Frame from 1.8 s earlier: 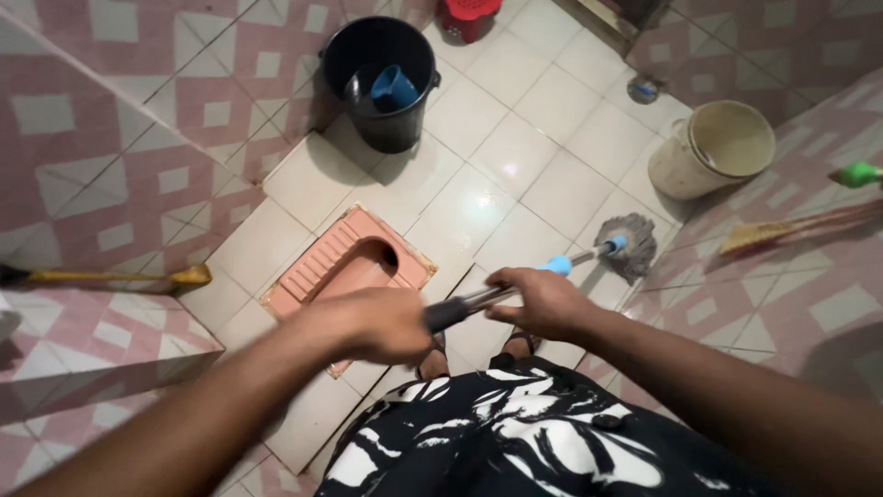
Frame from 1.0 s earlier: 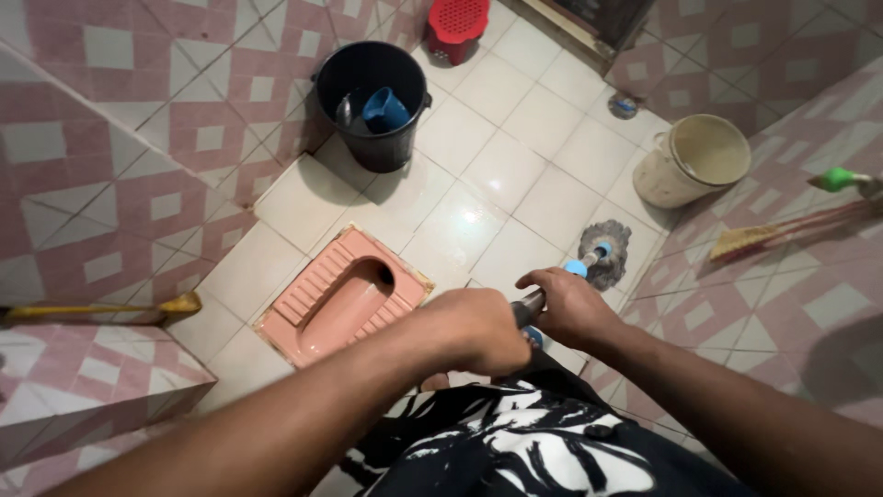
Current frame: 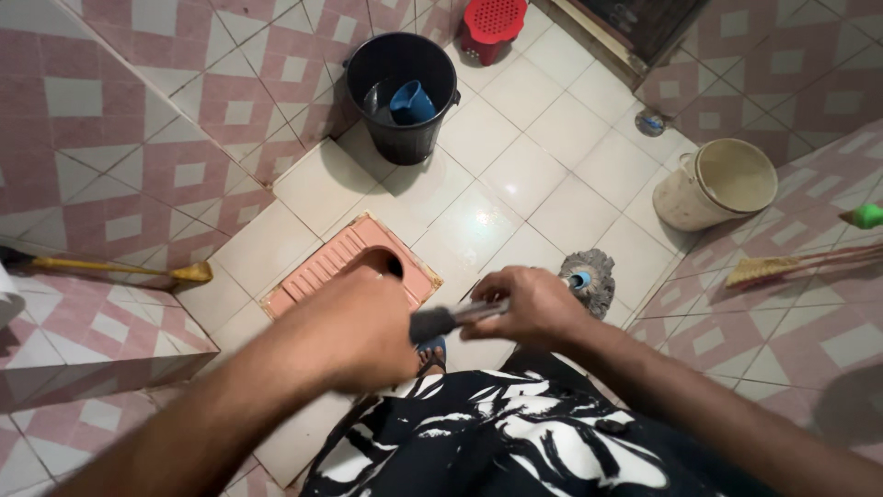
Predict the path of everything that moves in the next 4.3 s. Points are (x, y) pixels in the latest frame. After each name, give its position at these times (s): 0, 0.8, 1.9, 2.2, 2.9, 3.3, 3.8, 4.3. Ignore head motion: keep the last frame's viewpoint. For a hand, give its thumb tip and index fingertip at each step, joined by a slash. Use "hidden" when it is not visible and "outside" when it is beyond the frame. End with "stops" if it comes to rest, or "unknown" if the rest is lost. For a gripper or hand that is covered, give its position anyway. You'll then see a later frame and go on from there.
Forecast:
grey string mop with steel and blue handle: (538, 294) (588, 286) (564, 307) (589, 311) (598, 362) (579, 361) (389, 400) (285, 373)
left hand: (393, 361)/(380, 356) (512, 355)/(487, 341) (492, 378)/(472, 368) (518, 397)/(509, 387) outside outside outside outside
right hand: (467, 343)/(478, 310) (542, 326)/(551, 289) (519, 352)/(525, 316) (558, 356)/(555, 321) (544, 344)/(548, 363) (532, 362)/(535, 371) (365, 398)/(374, 406) (311, 369)/(318, 365)

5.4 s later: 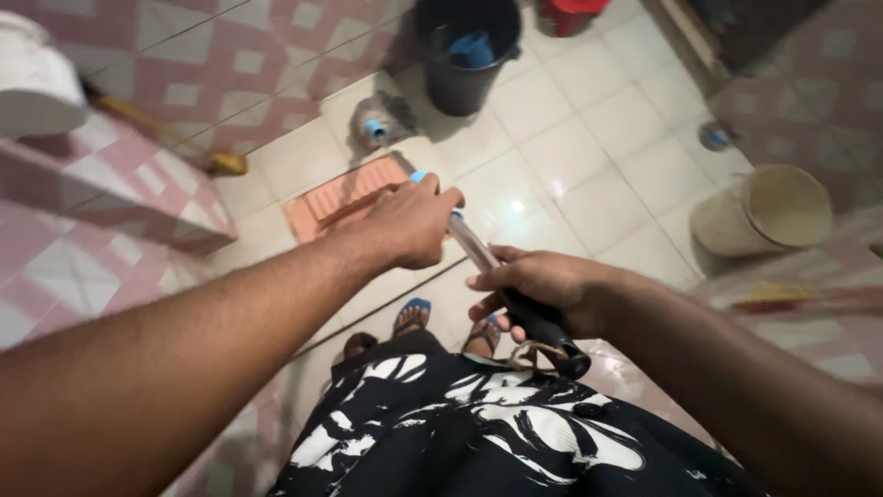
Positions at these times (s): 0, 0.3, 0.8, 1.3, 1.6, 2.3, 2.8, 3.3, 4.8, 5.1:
grey string mop with steel and blue handle: (419, 181) (418, 180) (398, 169) (387, 205) (369, 203) (402, 228) (389, 211) (394, 228) (389, 202) (405, 226)
left hand: (437, 238)/(463, 200) (429, 239)/(462, 224) (426, 248)/(429, 232) (437, 281)/(435, 271) (413, 278)/(412, 259) (454, 306)/(453, 290) (437, 297)/(430, 276) (425, 318)/(427, 296) (434, 291)/(424, 269) (457, 319)/(448, 295)
right hand: (472, 282)/(470, 268) (481, 320)/(512, 265) (445, 314)/(478, 271) (524, 371)/(529, 315) (453, 347)/(467, 297) (532, 395)/(544, 337) (490, 364)/(511, 322) (469, 394)/(491, 340) (494, 361)/(510, 323) (511, 386)/(533, 345)

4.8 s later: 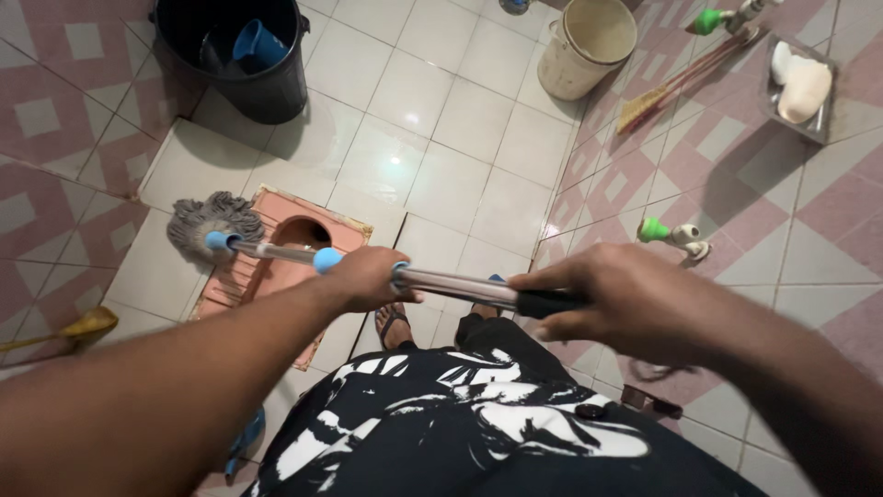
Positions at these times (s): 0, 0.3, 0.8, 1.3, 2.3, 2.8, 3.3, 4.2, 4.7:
grey string mop with steel and blue handle: (328, 260) (362, 270) (309, 266) (311, 281) (301, 285) (361, 289) (362, 290) (321, 301) (357, 247)
left hand: (422, 302)/(397, 288) (460, 310)/(435, 295) (413, 304)/(385, 288) (415, 317)/(388, 306) (399, 320)/(375, 312) (465, 319)/(435, 305) (451, 335)/(437, 323) (396, 327)/(395, 325) (435, 286)/(426, 275)
right hand: (542, 333)/(522, 288) (577, 345)/(560, 294) (537, 339)/(512, 294) (539, 348)/(510, 306) (492, 349)/(464, 303) (581, 345)/(553, 294) (619, 350)/(588, 306) (528, 375)/(502, 317) (557, 352)/(547, 304)

